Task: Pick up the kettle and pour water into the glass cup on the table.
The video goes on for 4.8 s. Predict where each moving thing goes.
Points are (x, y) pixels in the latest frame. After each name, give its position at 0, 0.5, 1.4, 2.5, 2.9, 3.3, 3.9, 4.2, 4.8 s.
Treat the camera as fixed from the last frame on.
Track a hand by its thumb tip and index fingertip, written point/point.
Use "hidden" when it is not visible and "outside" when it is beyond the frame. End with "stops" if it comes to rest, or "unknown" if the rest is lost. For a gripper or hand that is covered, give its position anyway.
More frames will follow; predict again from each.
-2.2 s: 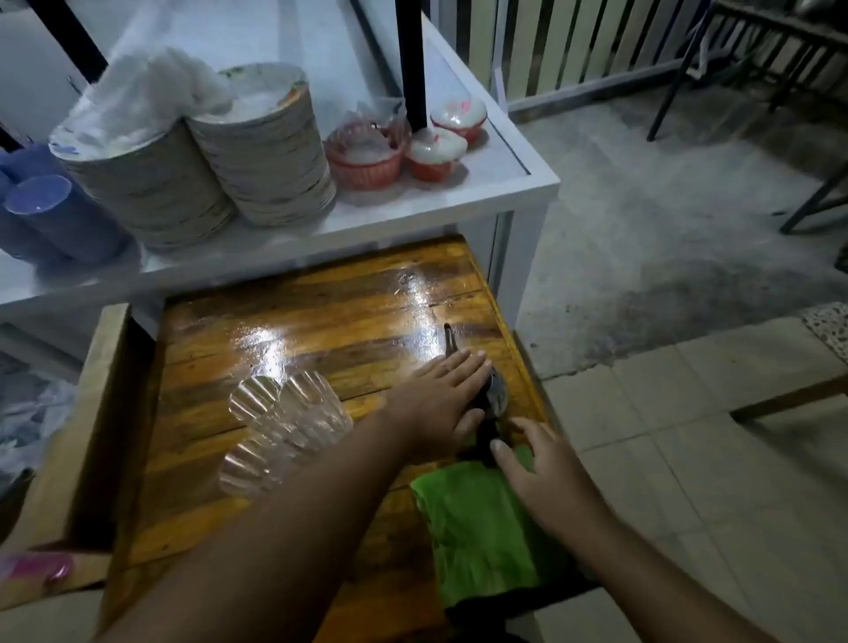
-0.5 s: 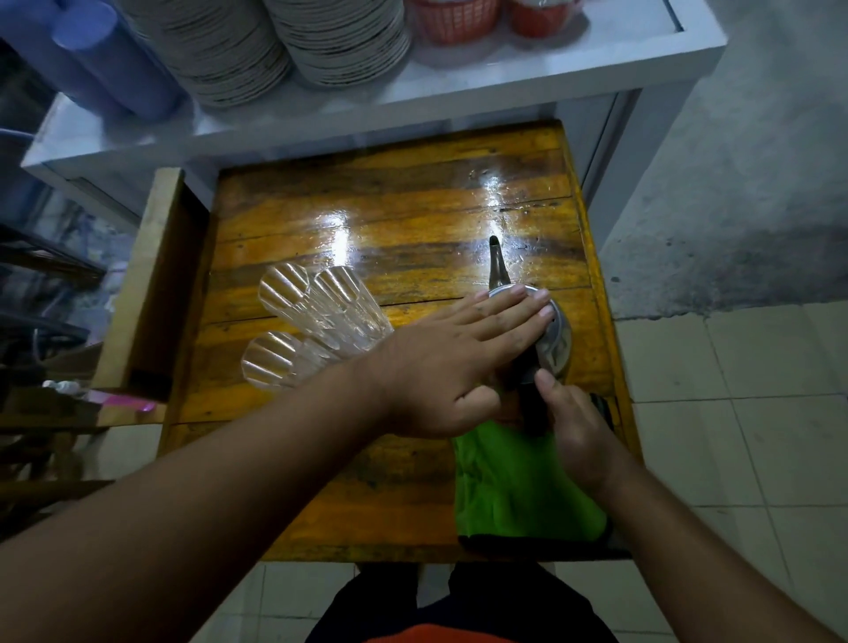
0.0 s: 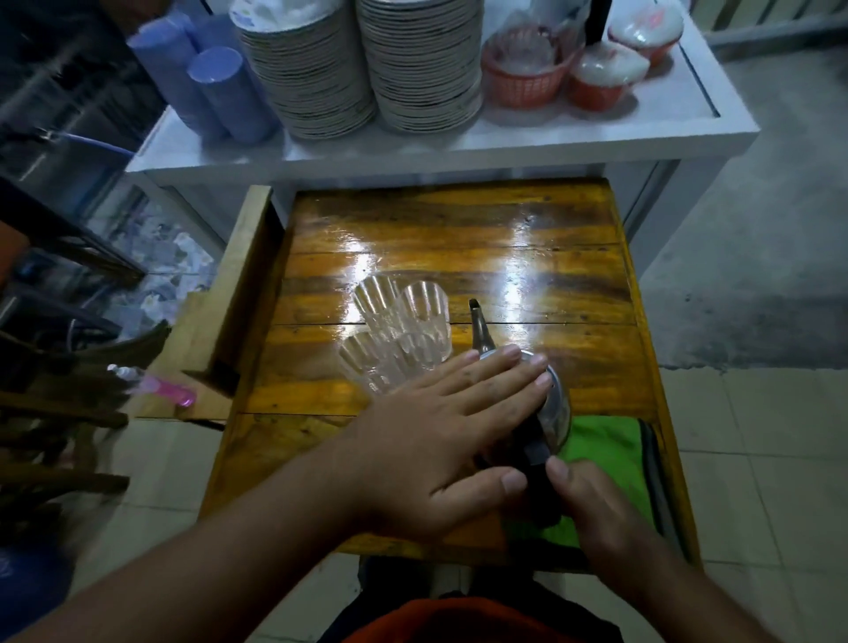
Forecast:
steel kettle with black handle: (525, 431) (381, 473) (326, 490) (318, 500) (317, 499) (313, 503) (312, 505) (313, 504) (336, 503)
left hand: (518, 459)/(544, 367) (365, 495)/(402, 405) (314, 483)/(369, 391) (311, 475)/(367, 378) (313, 467)/(364, 375) (314, 468)/(360, 376) (308, 471)/(355, 378) (307, 473)/(355, 379) (329, 510)/(367, 408)
right hand: (544, 461)/(492, 504) (399, 497)/(366, 535) (355, 474)/(327, 554) (332, 446)/(312, 545) (327, 442)/(309, 545) (320, 454)/(306, 551) (322, 453)/(307, 554) (328, 457)/(312, 557) (358, 492)/(344, 574)

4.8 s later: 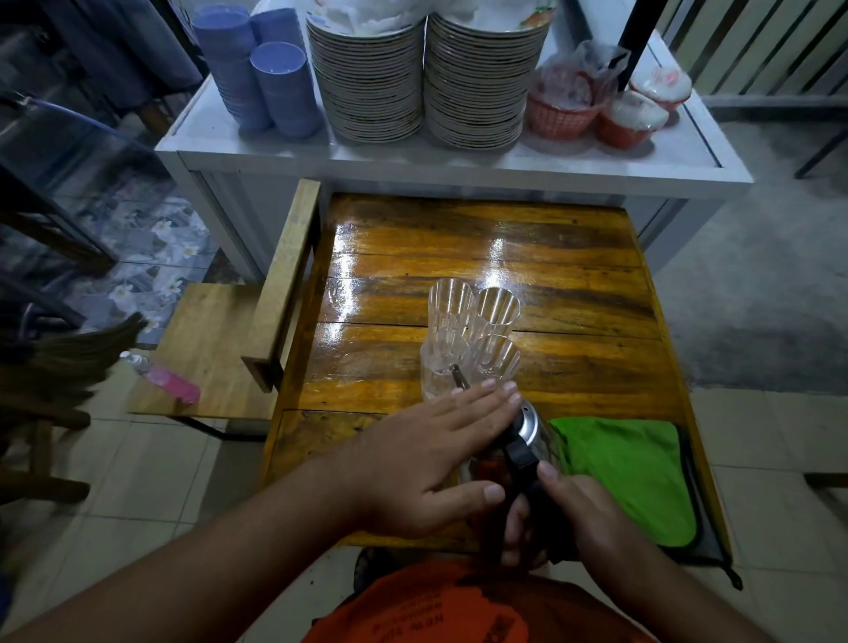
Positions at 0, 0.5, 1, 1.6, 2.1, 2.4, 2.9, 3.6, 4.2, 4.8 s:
steel kettle with black handle: (513, 472) (512, 463) (520, 408) (519, 382) (525, 368) (528, 366) (530, 357) (533, 355) (529, 369) (536, 367)
left hand: (498, 480)/(517, 389) (508, 468)/(526, 377) (518, 382)/(539, 301) (525, 228)/(527, 273) (524, 202)/(516, 269) (520, 200)/(514, 269) (520, 197)/(513, 260) (518, 189)/(516, 256) (535, 183)/(521, 269) (559, 155)/(533, 264)
right hand: (531, 462)/(507, 541) (537, 455)/(504, 525) (551, 369)/(513, 472) (534, 298)/(510, 398) (525, 275)/(514, 365) (522, 271)/(512, 358) (520, 261)/(508, 345) (527, 257)/(511, 342) (543, 287)/(519, 386) (575, 298)/(545, 396)

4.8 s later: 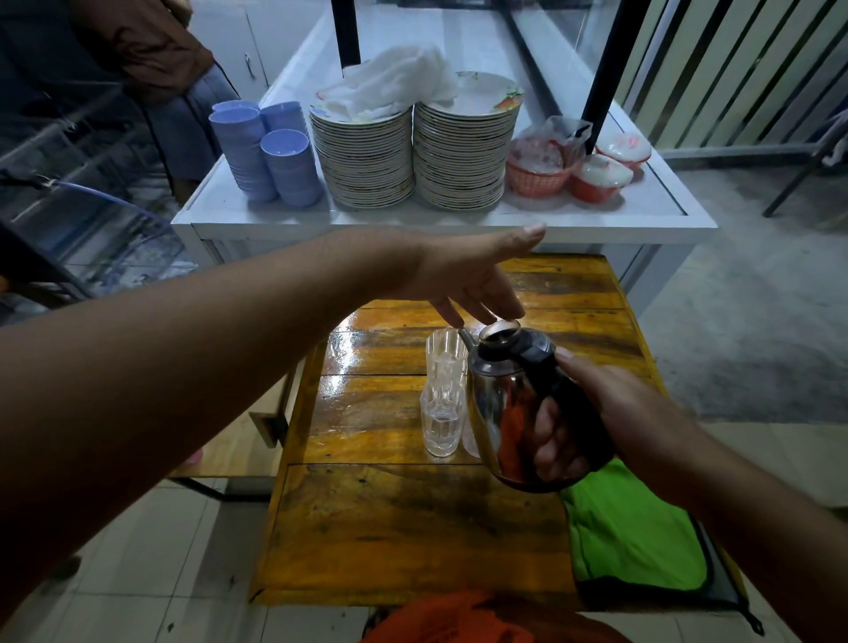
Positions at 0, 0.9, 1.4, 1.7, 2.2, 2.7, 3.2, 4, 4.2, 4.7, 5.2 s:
steel kettle with black handle: (526, 408) (556, 418) (596, 481) (600, 479) (599, 477) (597, 480) (593, 478) (601, 470) (608, 467) (609, 477) (599, 487)
left hand: (530, 227)/(518, 315) (570, 236)/(554, 328) (595, 314)/(577, 392) (578, 307)/(568, 382) (566, 305)/(559, 377) (556, 301)/(552, 378) (547, 299)/(547, 374) (550, 287)/(550, 365) (554, 280)/(556, 362) (581, 298)/(574, 382) (619, 321)/(592, 406)
right hand: (554, 345)/(536, 435) (608, 373)/(583, 461) (619, 427)/(619, 522) (603, 407)/(606, 499) (592, 394)/(594, 486) (583, 392)/(586, 483) (576, 383)/(571, 471) (598, 363)/(584, 467) (607, 357)/(593, 464) (650, 404)/(614, 502) (699, 442)/(631, 531)

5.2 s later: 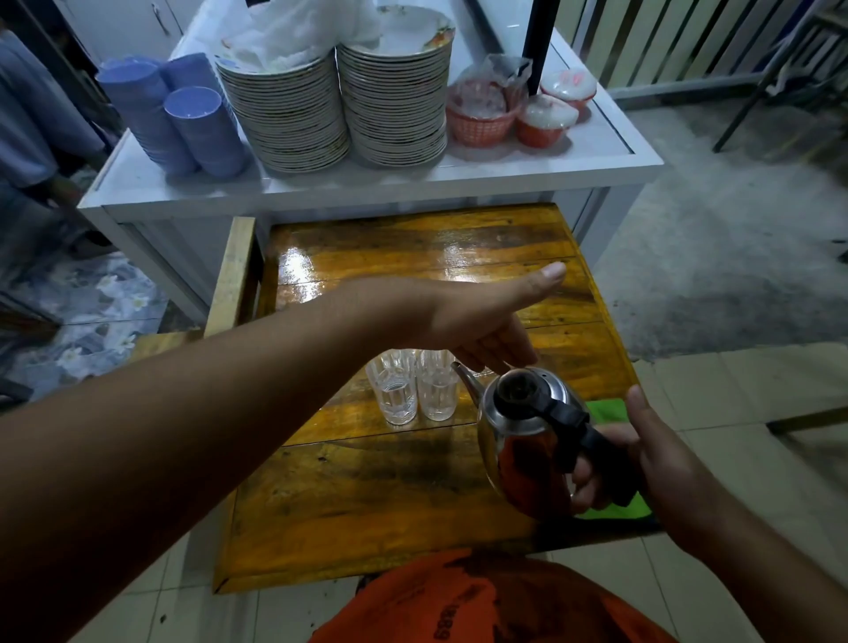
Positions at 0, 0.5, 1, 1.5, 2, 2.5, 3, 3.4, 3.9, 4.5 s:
steel kettle with black handle: (537, 440) (533, 393) (533, 342) (530, 326) (524, 313) (523, 302) (528, 295) (528, 285) (531, 270) (530, 265)
left hand: (545, 268)/(530, 360) (534, 210)/(518, 303) (494, 193)/(495, 262) (466, 195)/(475, 256) (444, 188)/(470, 255) (430, 185)/(461, 252) (426, 179)/(461, 250) (422, 173)/(461, 248) (414, 162)/(450, 242) (410, 164)/(447, 243)
right hand: (631, 384)/(572, 478) (606, 324)/(555, 413) (532, 267)/(537, 332) (499, 246)/(517, 299) (477, 238)/(509, 283) (471, 232)/(506, 274) (471, 226)/(509, 265) (467, 219)/(512, 257) (463, 218)/(509, 234) (460, 207)/(510, 235)

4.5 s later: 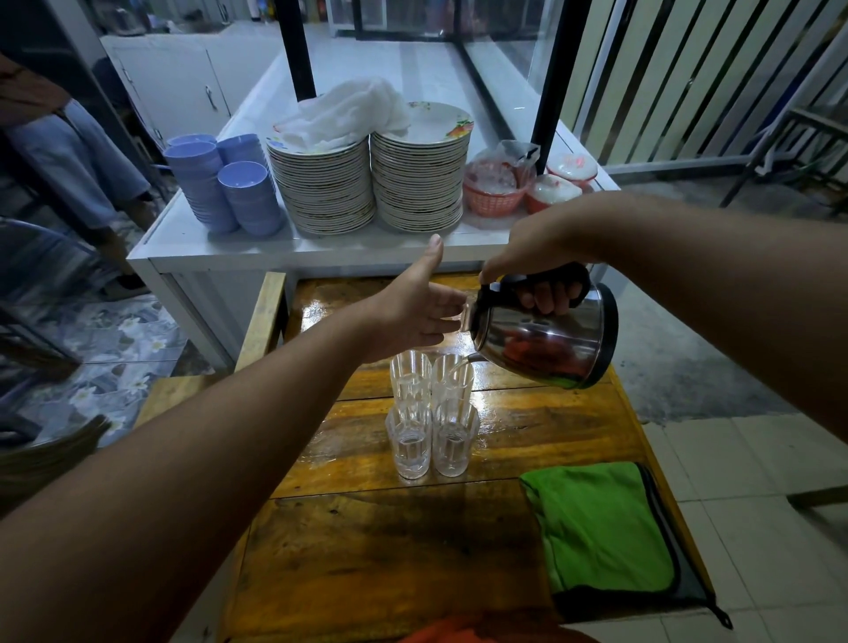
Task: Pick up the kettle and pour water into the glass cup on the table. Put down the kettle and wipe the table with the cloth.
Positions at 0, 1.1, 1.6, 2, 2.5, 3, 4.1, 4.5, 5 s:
steel kettle with black handle: (543, 330) (566, 389) (595, 416) (596, 418) stops
green cloth with dark trim: (608, 536) (608, 536) (608, 536) (608, 536) (608, 536) (605, 542) (571, 548) (553, 509) (540, 535)
left hand: (440, 242)/(468, 307) (605, 285)/(573, 319) (652, 409)/(640, 360) (646, 432)/(641, 377) (548, 519)/(516, 469) (519, 540)/(488, 488) (438, 549)/(398, 503) stops
right hand: (482, 279)/(527, 305) (618, 325)/(620, 379) (667, 386)/(625, 419) (675, 404)/(618, 433) (609, 536)/(595, 519) (558, 552)/(557, 497) (522, 544)/(520, 497) (502, 496)/(507, 458) (483, 536)/(490, 490)

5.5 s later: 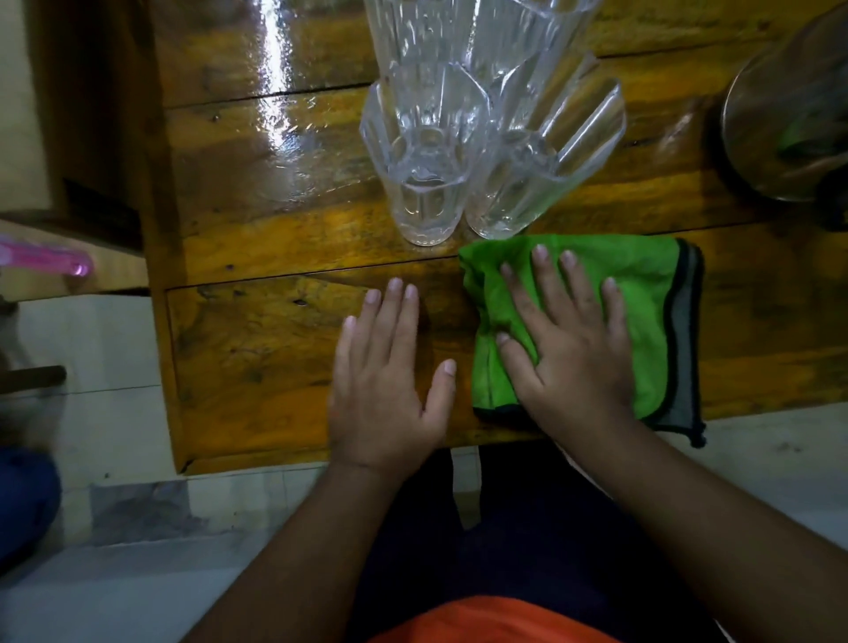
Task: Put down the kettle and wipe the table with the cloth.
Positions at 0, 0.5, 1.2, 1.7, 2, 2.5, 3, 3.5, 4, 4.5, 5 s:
green cloth with dark trim: (583, 331) (526, 334) (491, 369) (454, 368) (437, 346) (467, 351) (501, 356) (540, 350) (551, 362) (574, 359) (602, 361)
left hand: (440, 357)/(390, 285) (403, 364)/(318, 293) (337, 357)/(277, 292) (322, 358)/(271, 292) (316, 355)/(270, 291) (315, 356)/(268, 294) (359, 348)/(307, 278) (399, 342)/(353, 277) (400, 341)/(353, 276) (440, 335)/(401, 269) (466, 335)/(427, 269)
right hand: (503, 332)/(514, 267) (443, 356)/(449, 288) (413, 395)/(410, 326) (369, 388)/(369, 320) (358, 366)/(362, 298) (397, 378)/(398, 311) (428, 375)/(429, 307) (471, 370)/(469, 303) (485, 378)/(485, 311) (510, 372)/(515, 307) (541, 383)/(542, 314)

